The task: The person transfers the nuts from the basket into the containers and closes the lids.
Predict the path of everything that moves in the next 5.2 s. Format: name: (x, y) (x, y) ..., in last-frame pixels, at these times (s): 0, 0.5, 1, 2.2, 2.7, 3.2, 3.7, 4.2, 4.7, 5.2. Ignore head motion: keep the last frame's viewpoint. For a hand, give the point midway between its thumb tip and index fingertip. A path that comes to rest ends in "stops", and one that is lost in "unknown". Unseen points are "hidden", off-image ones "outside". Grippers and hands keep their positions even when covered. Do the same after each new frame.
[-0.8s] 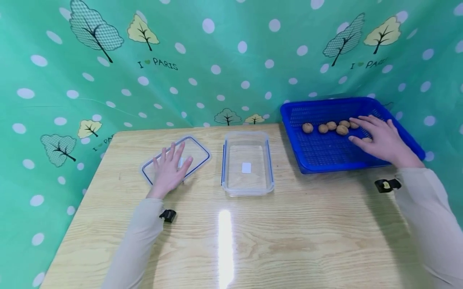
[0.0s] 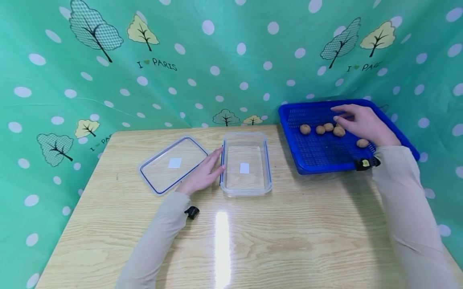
round brown walnut: (305, 129) (305, 129) (305, 129) (301, 131) (299, 121) (298, 114) (287, 115) (270, 120) (247, 127) (233, 135)
right hand: (333, 113) (310, 110) (305, 115) (300, 129) (300, 119) (300, 110) (289, 111) (270, 117) (247, 124) (232, 132)

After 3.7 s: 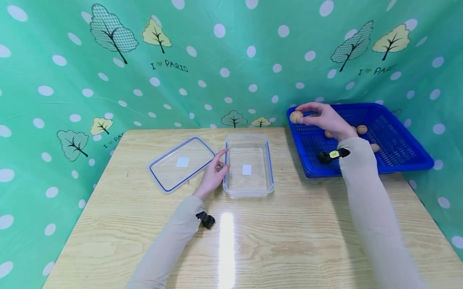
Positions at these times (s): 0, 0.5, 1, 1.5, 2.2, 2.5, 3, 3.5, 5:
round brown walnut: (296, 117) (278, 122) (255, 128) (241, 136) (235, 144) (236, 145) (233, 149) stops
right hand: (298, 113) (278, 119) (255, 126) (240, 133) (233, 142) (233, 143) (233, 142) (235, 139) (275, 132)

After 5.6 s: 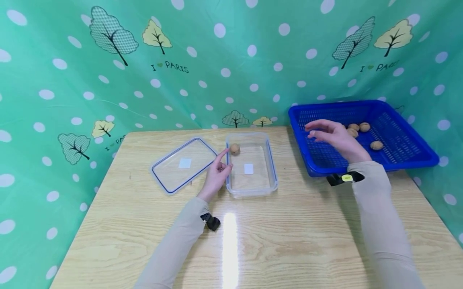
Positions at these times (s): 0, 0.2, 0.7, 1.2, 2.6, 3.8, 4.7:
large oval brown walnut: (352, 132) (352, 132) (352, 132) (352, 132) (352, 132) (335, 145) (331, 133)
right hand: (307, 129) (315, 127) (330, 120) (341, 116) (352, 123) (338, 143) (333, 131)

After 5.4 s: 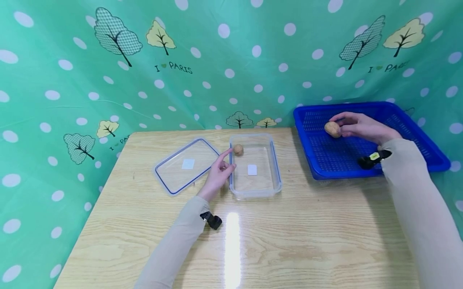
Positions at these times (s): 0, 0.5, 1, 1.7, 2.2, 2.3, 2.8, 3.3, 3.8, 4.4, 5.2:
large oval brown walnut: (332, 128) (327, 128) (322, 127) (307, 129) (296, 129) (294, 128) (283, 127) (265, 134) (252, 139) (243, 143) (239, 161)
right hand: (333, 126) (328, 126) (323, 125) (308, 125) (298, 126) (295, 126) (282, 126) (265, 132) (251, 136) (242, 142) (238, 155)

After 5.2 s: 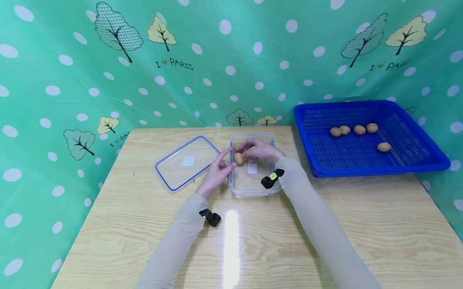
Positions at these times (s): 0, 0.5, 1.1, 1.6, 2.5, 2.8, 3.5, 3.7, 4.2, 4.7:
right hand: (239, 152) (242, 147) (253, 141) (270, 132) (312, 119) (323, 117) (338, 120) (340, 122) (347, 121) (343, 129)

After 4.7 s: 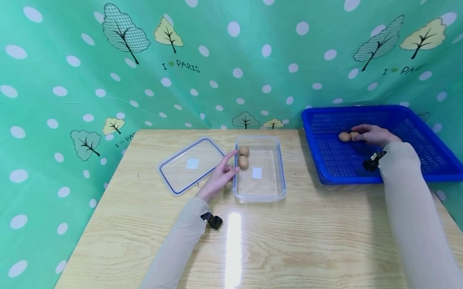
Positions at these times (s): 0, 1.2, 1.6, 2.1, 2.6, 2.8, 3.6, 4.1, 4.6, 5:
small brown walnut: (354, 136) (340, 127) (338, 125) (330, 125) (317, 130) (310, 131) (275, 141) (261, 144) (251, 148) (249, 152)
right hand: (353, 134) (340, 125) (338, 121) (330, 122) (315, 125) (308, 127) (273, 138) (258, 141) (247, 145) (246, 150)

